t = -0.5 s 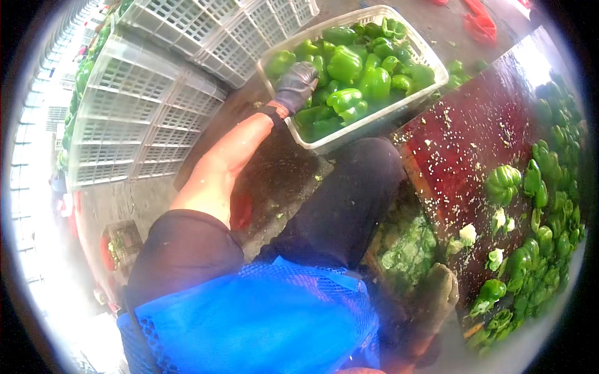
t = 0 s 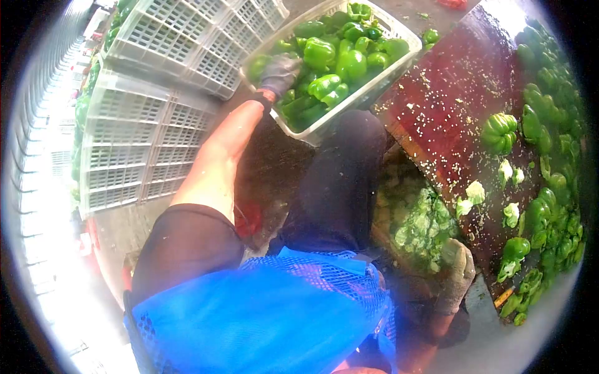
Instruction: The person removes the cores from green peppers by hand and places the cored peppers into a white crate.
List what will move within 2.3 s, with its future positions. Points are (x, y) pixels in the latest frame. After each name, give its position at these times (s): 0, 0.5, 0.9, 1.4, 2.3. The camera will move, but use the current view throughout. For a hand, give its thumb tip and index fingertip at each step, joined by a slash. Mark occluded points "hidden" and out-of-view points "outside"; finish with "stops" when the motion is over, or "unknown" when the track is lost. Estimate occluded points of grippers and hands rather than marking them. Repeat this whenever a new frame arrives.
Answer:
left hand: (298, 71)/(302, 62) (226, 99)/(226, 94) (262, 49)/(275, 48) (279, 63)/(290, 66) (287, 44)/(288, 43)
right hand: (463, 250)/(454, 241) (468, 244)/(458, 237) (451, 231)/(449, 225) (445, 229)/(441, 222) (449, 217)/(441, 214)

